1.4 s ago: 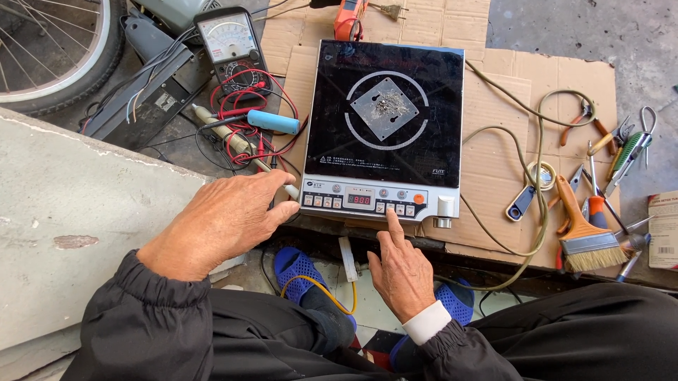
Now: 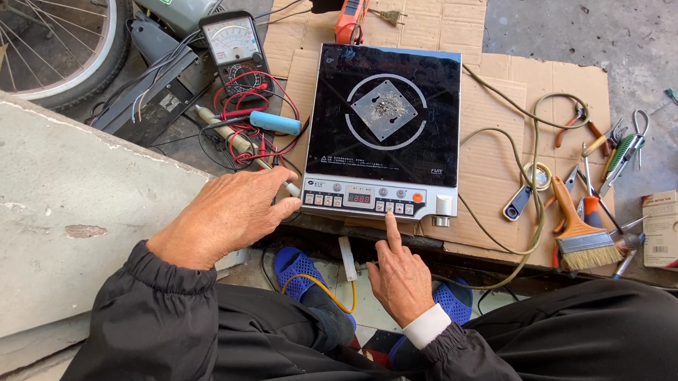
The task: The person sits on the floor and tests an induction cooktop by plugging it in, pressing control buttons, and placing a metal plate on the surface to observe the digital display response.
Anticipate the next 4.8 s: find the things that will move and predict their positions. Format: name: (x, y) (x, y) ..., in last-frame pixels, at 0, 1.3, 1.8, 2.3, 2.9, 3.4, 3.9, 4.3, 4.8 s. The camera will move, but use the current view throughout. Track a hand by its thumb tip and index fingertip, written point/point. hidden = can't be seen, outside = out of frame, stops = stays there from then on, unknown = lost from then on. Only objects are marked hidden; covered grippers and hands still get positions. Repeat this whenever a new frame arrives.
right hand: (369, 266)/(383, 263) (372, 254)/(383, 250) (465, 225)/(450, 228) (441, 221)/(450, 224) stops

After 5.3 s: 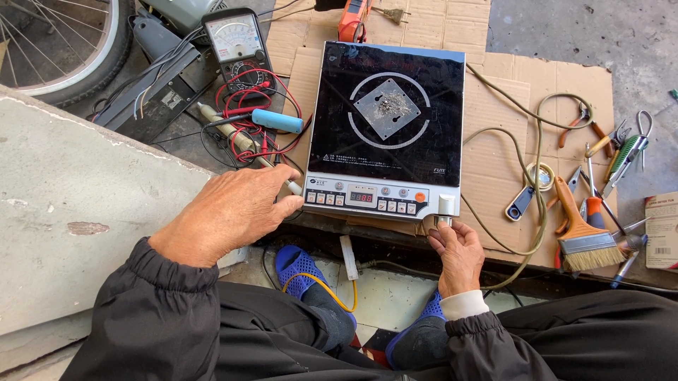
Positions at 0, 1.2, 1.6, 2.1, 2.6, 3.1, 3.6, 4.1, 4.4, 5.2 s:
right hand: (440, 222)/(451, 222) (440, 222)/(452, 222) (440, 222)/(451, 222) (440, 222)/(451, 222) (440, 223)/(452, 223) (407, 231)/(407, 232) (379, 236)/(384, 220) (341, 247)/(345, 226) (338, 248)/(339, 227) (390, 248)/(404, 231)

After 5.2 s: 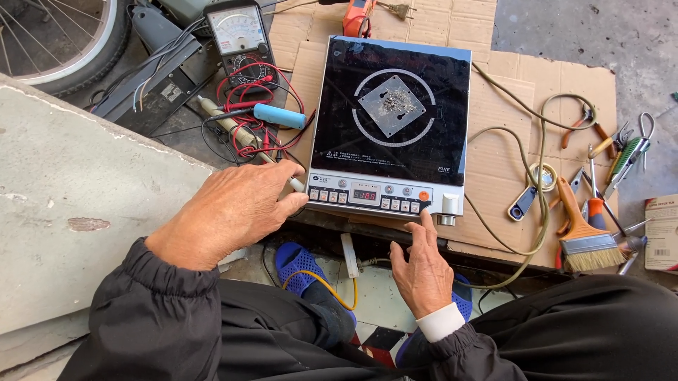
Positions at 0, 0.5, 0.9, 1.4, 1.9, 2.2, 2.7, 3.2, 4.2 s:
right hand: (393, 247)/(407, 230) (387, 247)/(401, 230) (388, 247)/(402, 234) (387, 250)/(403, 238) (387, 248)/(405, 240) (388, 258)/(399, 237) (385, 261)/(397, 244) (384, 261)/(396, 246) (383, 257)/(401, 251)

